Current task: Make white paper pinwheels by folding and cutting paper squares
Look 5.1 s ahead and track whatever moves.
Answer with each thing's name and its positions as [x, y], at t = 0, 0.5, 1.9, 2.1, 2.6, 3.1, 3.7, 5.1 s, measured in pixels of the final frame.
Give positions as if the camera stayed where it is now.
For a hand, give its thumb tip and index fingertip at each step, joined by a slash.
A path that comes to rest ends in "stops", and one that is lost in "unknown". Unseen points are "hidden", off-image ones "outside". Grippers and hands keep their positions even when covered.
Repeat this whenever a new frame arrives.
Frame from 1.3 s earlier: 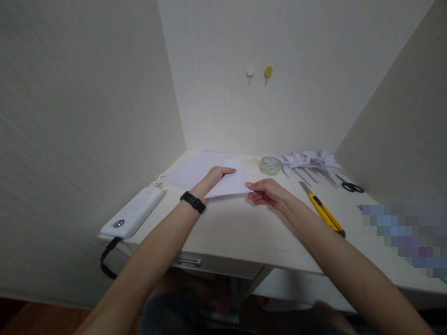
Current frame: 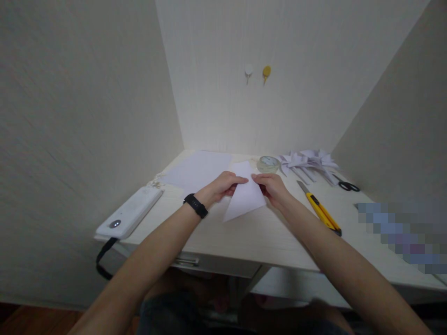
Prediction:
white folded paper sheet: [244, 194] [249, 203] [245, 190] [249, 181] [260, 189] [262, 192] [263, 187] [262, 217]
left hand: [248, 181]/[242, 184] [239, 177]/[237, 176] [230, 169]/[231, 168] [230, 165]/[231, 165] [245, 179]/[245, 180] [246, 185]/[241, 189] [231, 182]/[231, 184] [248, 200]/[245, 201]
right hand: [249, 176]/[253, 181] [247, 185]/[250, 186] [263, 184]/[263, 186] [269, 176]/[266, 177] [260, 175]/[264, 179] [261, 175]/[264, 179] [273, 169]/[274, 172] [258, 199]/[259, 202]

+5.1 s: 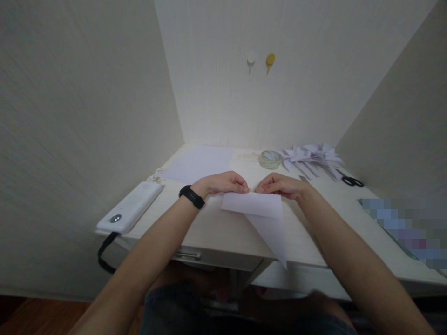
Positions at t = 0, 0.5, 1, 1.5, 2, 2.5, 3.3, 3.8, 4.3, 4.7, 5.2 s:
white folded paper sheet: [263, 212] [262, 211] [253, 193] [262, 189] [271, 184] [266, 195] [264, 193] [253, 196] [260, 201] [268, 224] [260, 213]
yellow utility knife: [304, 179] [304, 179] [304, 179] [304, 179] [304, 179] [304, 179] [318, 197] [296, 203] [288, 209] [286, 213] [294, 221]
left hand: [249, 195]/[247, 196] [248, 195]/[249, 195] [240, 183]/[239, 184] [242, 182]/[242, 183] [236, 178]/[235, 179] [249, 182]/[245, 189] [256, 200]/[258, 189] [256, 211]/[251, 193] [264, 214]/[258, 201] [263, 242]/[268, 210] [261, 219]/[249, 197]
right hand: [260, 194]/[260, 197] [255, 193]/[255, 197] [270, 174]/[266, 178] [264, 175]/[267, 176] [271, 171]/[272, 171] [264, 178]/[269, 180] [308, 195]/[322, 197] [297, 206]/[296, 207] [283, 212]/[279, 210] [283, 214]/[279, 212] [294, 223]/[284, 216]

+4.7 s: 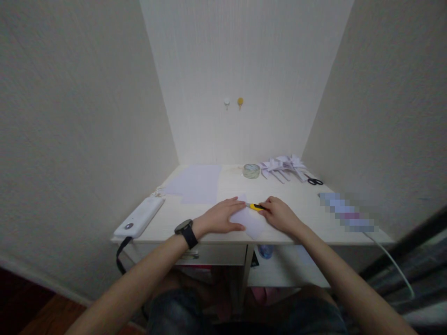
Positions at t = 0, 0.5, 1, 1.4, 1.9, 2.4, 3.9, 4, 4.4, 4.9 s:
white folded paper sheet: [249, 218] [244, 212] [237, 206] [234, 205] [235, 207] [237, 208] [237, 211] [238, 211] [234, 209] [231, 193]
yellow utility knife: [261, 208] [267, 213] [267, 215] [265, 215] [265, 216] [265, 214] [270, 220] [271, 220] [284, 217] [281, 210]
left hand: [245, 231]/[248, 208] [244, 216]/[235, 201] [246, 211]/[228, 207] [246, 217]/[251, 207] [245, 216]/[248, 205] [238, 211]/[242, 200] [242, 220]/[239, 200] [241, 224]/[240, 206] [230, 214]/[230, 216] [223, 186]/[224, 192]
right hand: [261, 211]/[259, 210] [269, 216]/[263, 213] [269, 218]/[262, 212] [264, 218]/[259, 212] [262, 218]/[257, 213] [260, 217]/[256, 214] [270, 222]/[262, 221] [270, 222]/[263, 221] [284, 219]/[276, 217] [276, 211]/[274, 208]

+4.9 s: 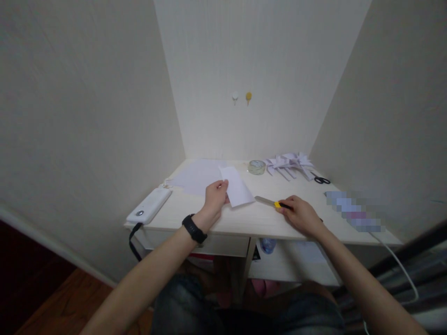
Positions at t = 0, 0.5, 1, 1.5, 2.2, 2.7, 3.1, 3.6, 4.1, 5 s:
white folded paper sheet: [235, 187] [237, 192] [241, 201] [247, 199] [246, 199] stops
yellow utility knife: [284, 206] [276, 202] [274, 205] [271, 206] [267, 211] [267, 211] [266, 211] [266, 208] [267, 210] [298, 196]
left hand: [228, 179]/[229, 186] [233, 199]/[226, 191] [239, 215]/[238, 212] [248, 207]/[251, 198] [249, 207]/[249, 197] [250, 206]/[251, 196] [241, 203]/[246, 196] unknown
right hand: [279, 207]/[277, 204] [273, 203]/[271, 201] [270, 204]/[268, 203] [266, 207]/[264, 205] [261, 213]/[257, 209] [261, 213]/[258, 209] [262, 213]/[257, 210] [262, 211]/[255, 208] [267, 213]/[259, 211] [292, 194]/[297, 198]

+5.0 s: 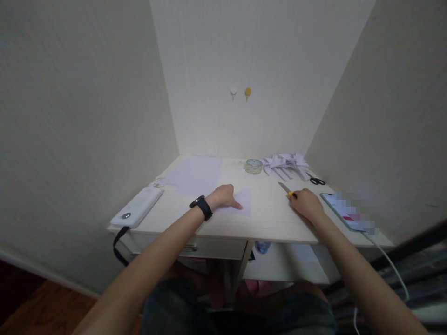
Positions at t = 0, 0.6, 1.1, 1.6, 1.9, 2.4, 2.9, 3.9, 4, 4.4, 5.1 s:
white folded paper sheet: [241, 202] [242, 197] [247, 193] [229, 170] [236, 184] [243, 187] stops
white rectangular paper strip: hidden hidden [228, 204] [228, 204] [227, 204] [230, 211] [237, 214] [241, 173] [240, 172] [240, 174] [242, 177]
left hand: [241, 209]/[233, 194] [243, 190]/[238, 197] [234, 192]/[231, 197] [219, 175]/[215, 177] [227, 186]/[228, 188] [230, 192]/[229, 189] [236, 211]/[231, 202] [231, 173]/[228, 168] [230, 173]/[227, 168] [229, 178]/[230, 172] [235, 175]/[235, 178]
right hand: [289, 195]/[293, 199] [256, 178]/[254, 178] [256, 178]/[259, 178] [251, 187]/[251, 190] [239, 226]/[234, 208] [247, 219]/[244, 207] [251, 221]/[249, 210] [252, 173]/[257, 173] [252, 173]/[256, 167] [249, 183]/[249, 175] [251, 174]/[253, 176]

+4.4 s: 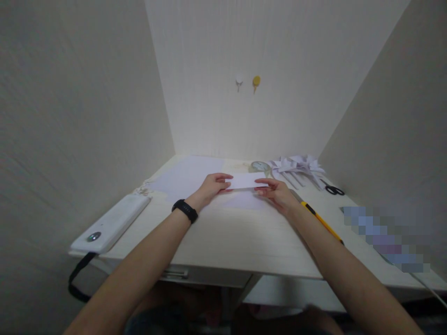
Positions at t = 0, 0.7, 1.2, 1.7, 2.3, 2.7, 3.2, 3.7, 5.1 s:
white rectangular paper strip: [246, 181] [249, 185] [243, 200] [241, 179] [246, 197] [246, 195] [245, 195] [245, 198] [246, 200]
left hand: [232, 185]/[233, 178] [239, 183]/[239, 185] [248, 198]/[240, 202] [243, 184]/[241, 181] [239, 189]/[238, 189] [238, 187]/[238, 187] [237, 187]/[237, 187] [239, 190]/[239, 187] [243, 190]/[244, 190]
right hand: [257, 193]/[257, 182] [260, 181]/[261, 183] [259, 191]/[259, 191] [253, 186]/[253, 183] [257, 191]/[256, 187] [258, 189]/[258, 187] [258, 191]/[258, 190] [256, 193]/[252, 185] [257, 195]/[254, 190]

